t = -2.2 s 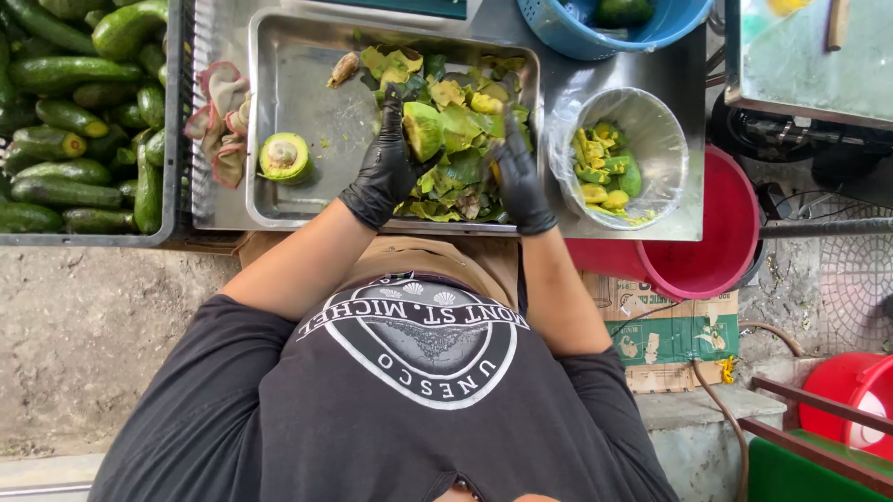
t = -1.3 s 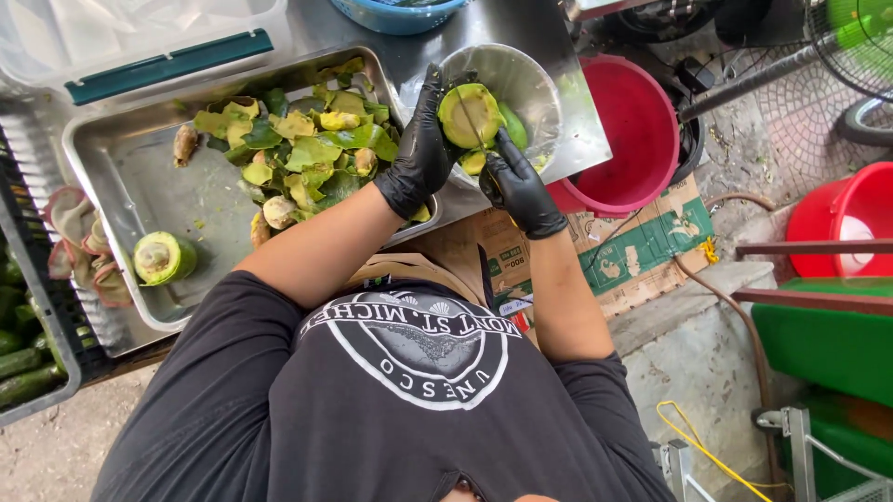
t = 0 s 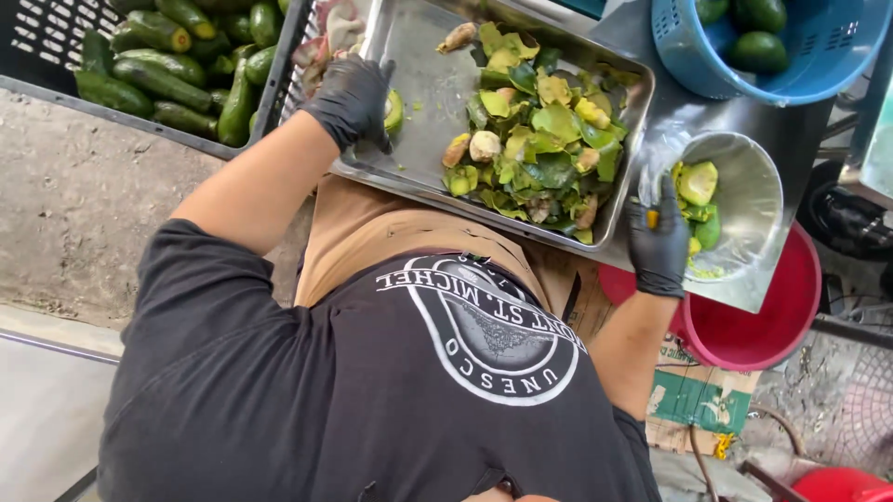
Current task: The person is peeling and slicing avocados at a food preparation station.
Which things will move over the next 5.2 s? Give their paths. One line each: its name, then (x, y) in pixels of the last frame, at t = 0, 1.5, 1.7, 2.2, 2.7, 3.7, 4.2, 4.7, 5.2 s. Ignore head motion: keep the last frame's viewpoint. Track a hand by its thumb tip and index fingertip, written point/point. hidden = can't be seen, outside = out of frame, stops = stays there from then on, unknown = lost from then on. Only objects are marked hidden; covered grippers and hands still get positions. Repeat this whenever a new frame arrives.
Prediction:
yellow-handled knife: (652, 206) (527, 165) (527, 154) (520, 134) (521, 133) (513, 141) (511, 132) (521, 122) (524, 124)
large green avocado half: (386, 112) (521, 135) (519, 137) (516, 132) (513, 128) (499, 124) (494, 121) (495, 123) (500, 128)
left hand: (384, 151)/(382, 64) (492, 109)/(514, 100) (496, 117)/(518, 108) (495, 115)/(513, 107) (493, 107)/(511, 97) (483, 107)/(498, 98) (478, 104)/(490, 97) (484, 112)/(496, 100) (489, 113)/(503, 99)
right hand: (634, 205)/(670, 175) (531, 191)/(560, 147) (529, 179)/(566, 129) (525, 166)/(556, 111) (526, 162)/(547, 114) (517, 171)/(537, 121) (514, 160)/(530, 110) (520, 134)/(529, 90) (518, 137)/(526, 100)

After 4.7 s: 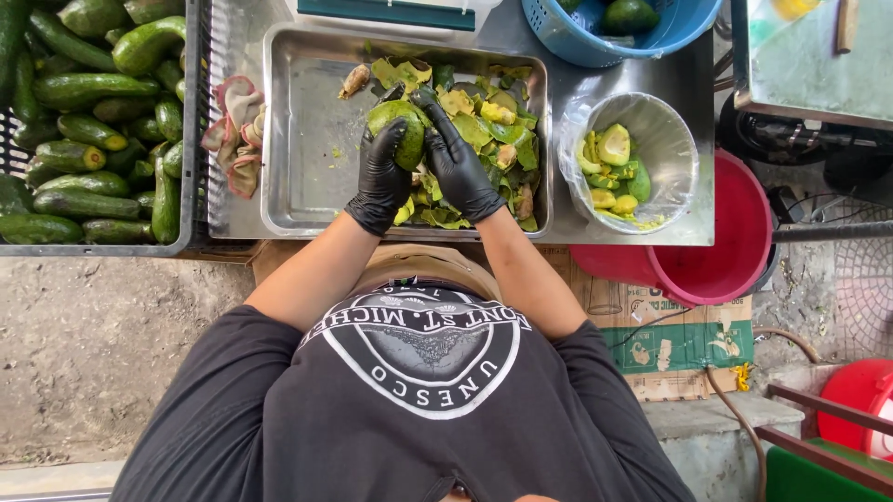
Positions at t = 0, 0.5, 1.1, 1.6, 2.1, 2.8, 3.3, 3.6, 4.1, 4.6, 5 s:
yellow-handled knife: (427, 128) (432, 131) (468, 109) (488, 116) (464, 151) (455, 151) (462, 136) (431, 149) (433, 146) (447, 131) (436, 140)
large green avocado half: (396, 134) (400, 136) (412, 122) (446, 115) (395, 109) (394, 116) (393, 108) (406, 119) stops
round avocado pit: hidden hidden (404, 128) (448, 110) (387, 94) (390, 108) (372, 94) (391, 112) stops
left hand: (393, 129)/(403, 116) (397, 128)/(408, 113) (348, 92)/(405, 93) (447, 167)/(428, 75) (405, 133)/(393, 57) (424, 152)/(383, 65) (375, 121)/(387, 85) (390, 140)/(396, 94) (395, 145)/(399, 86) (410, 147)/(406, 111) (401, 140)/(399, 90)
right hand: (430, 139)/(425, 99) (432, 144)/(427, 109) (471, 148)/(473, 113) (470, 139)/(466, 121) (479, 179)/(471, 149) (507, 191)/(453, 143) (478, 172)/(472, 132) (440, 175)/(442, 129) (443, 174)/(444, 125) (445, 158)/(449, 117) (442, 161)/(451, 110)

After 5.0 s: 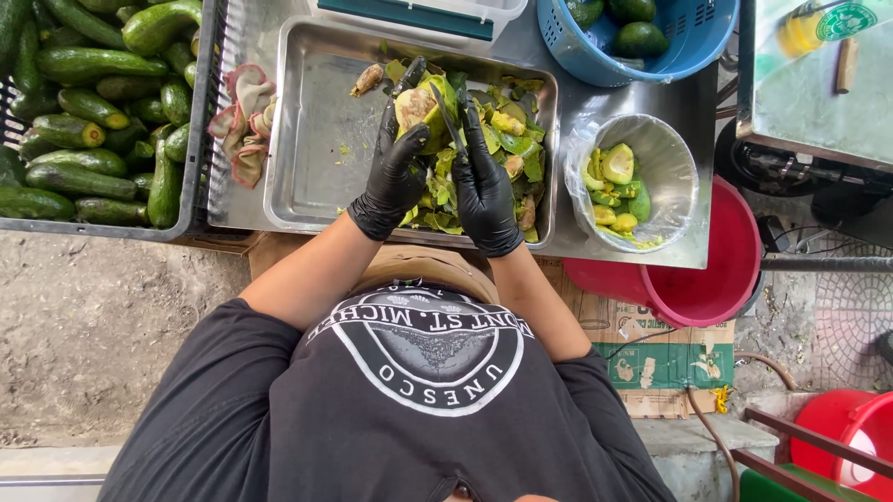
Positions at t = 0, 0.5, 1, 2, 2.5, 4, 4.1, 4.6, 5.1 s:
yellow-handled knife: (455, 135) (496, 127) (524, 124) (447, 138) (469, 136) (469, 127) (477, 115) (486, 123) (486, 120)
large green avocado half: (426, 113) (422, 112) (417, 113) (414, 113) (414, 116) (427, 104) (426, 105) (437, 110) (444, 121)
round avocado pit: (412, 107) (407, 96) (402, 102) (396, 102) (397, 105) (414, 95) (412, 94) (427, 100) (439, 115)
left hand: (419, 134)/(419, 83) (391, 126)/(419, 99) (365, 87)/(433, 84) (375, 92)/(421, 86) (372, 92)/(422, 88) (436, 121)/(421, 85) (433, 123)/(425, 91) (446, 135)/(439, 99) (467, 149)/(434, 92)
right hand: (459, 157)/(472, 106) (496, 140)/(499, 105) (518, 132)/(533, 101) (452, 158)/(452, 115) (467, 155)/(474, 110) (468, 151)/(470, 111) (474, 146)/(478, 108) (467, 141)/(485, 104) (478, 142)/(476, 114)

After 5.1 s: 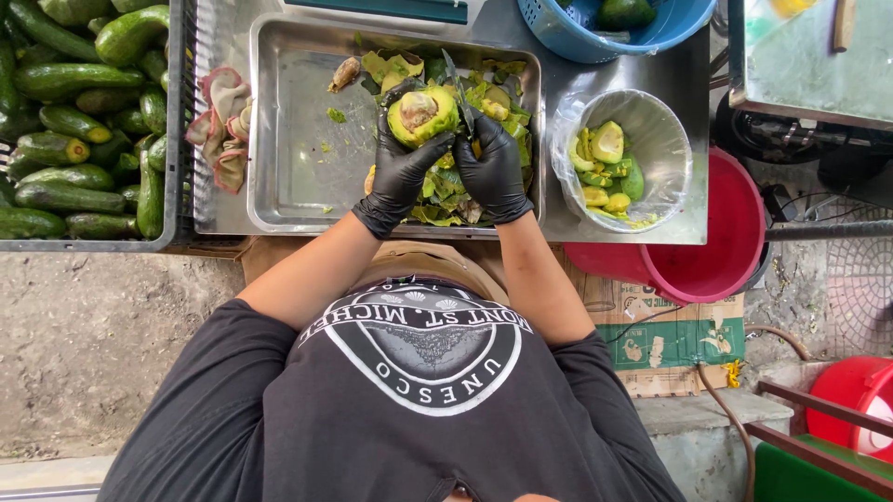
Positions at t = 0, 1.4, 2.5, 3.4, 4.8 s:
yellow-handled knife: (466, 112) (497, 131) (545, 116) (531, 109) (531, 124)
large green avocado half: (423, 116) (457, 132) (509, 104) (480, 77) (462, 99)
round avocado pit: (417, 110) (456, 138) (516, 122) (453, 141) (453, 141)
pale green avocado chunk: hidden hidden hidden (505, 107) (505, 135)
left hand: (448, 142)/(410, 87) (442, 160)/(447, 103) (510, 101)/(524, 80) (486, 79)/(484, 60) (455, 83)/(481, 83)
right hand: (459, 135)/(455, 106) (480, 143)/(478, 120) (536, 125)/(530, 103) (510, 108)/(506, 94) (541, 152)/(535, 108)

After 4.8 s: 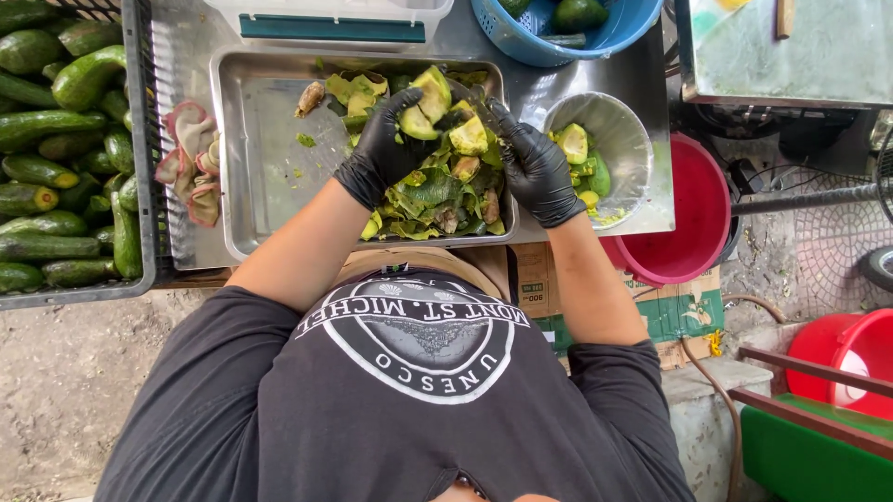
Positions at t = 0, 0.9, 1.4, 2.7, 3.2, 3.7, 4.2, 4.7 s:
yellow-handled knife: (494, 123) (489, 135) (510, 165) (624, 185) (592, 174) (581, 174) (585, 172) (574, 180)
large green avocado half: (424, 103) (445, 122) (483, 133) (596, 135) (594, 137) (589, 138) (586, 135) (575, 155)
left hand: (414, 88)/(441, 86) (447, 125)/(452, 107) (487, 130)/(500, 105) (610, 113)/(609, 128) (587, 110)/(599, 91) (579, 125)/(584, 97) (561, 123)/(570, 107) (561, 133)/(566, 116)
right hand: (507, 150)/(496, 106) (509, 163)/(498, 127) (522, 190)/(513, 154) (636, 222)/(636, 182) (583, 203)/(601, 169) (570, 212)/(589, 171) (573, 207)/(593, 167) (574, 221)/(582, 180)

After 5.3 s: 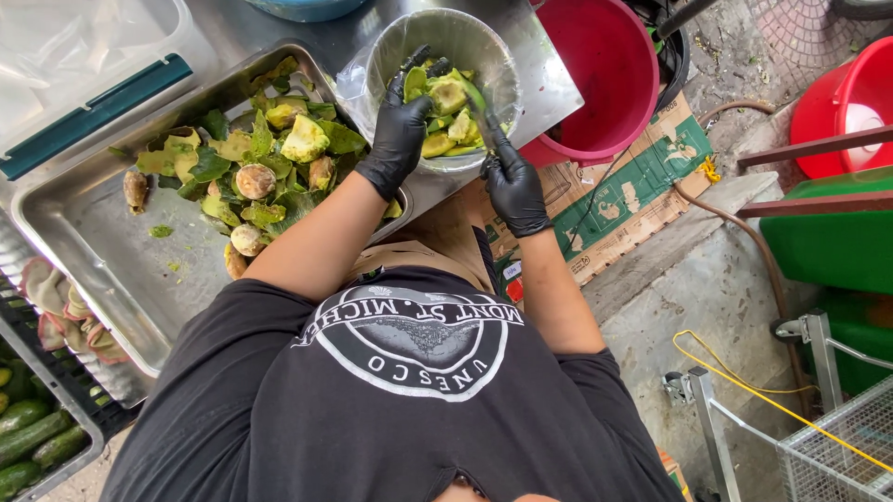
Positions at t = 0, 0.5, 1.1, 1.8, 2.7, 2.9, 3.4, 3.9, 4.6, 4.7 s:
yellow-handled knife: (481, 125) (486, 129) (472, 146) (449, 174) (488, 171) (499, 137) (501, 173) (497, 102) (404, 150) (403, 153)
large green avocado half: (445, 95) (449, 106) (439, 113) (435, 118) (459, 127) stops
green avocado peel piece: (416, 84) (422, 90) (409, 84) (413, 90) (434, 77) (436, 71) hidden hidden hidden hidden
left hand: (432, 100)/(426, 54) (432, 106)/(435, 57) (422, 103)/(412, 82) (416, 102)/(409, 75) (418, 90)/(432, 81) (411, 73)/(431, 64) unknown
right hand: (487, 165)/(485, 124) (496, 165)/(494, 123) (475, 172)/(478, 131) (449, 176)/(443, 141) (488, 165)/(479, 137) (497, 164)/(503, 123) (496, 171)/(507, 137) (480, 119)/(510, 66) (385, 168)/(388, 105) (385, 169)/(388, 108)

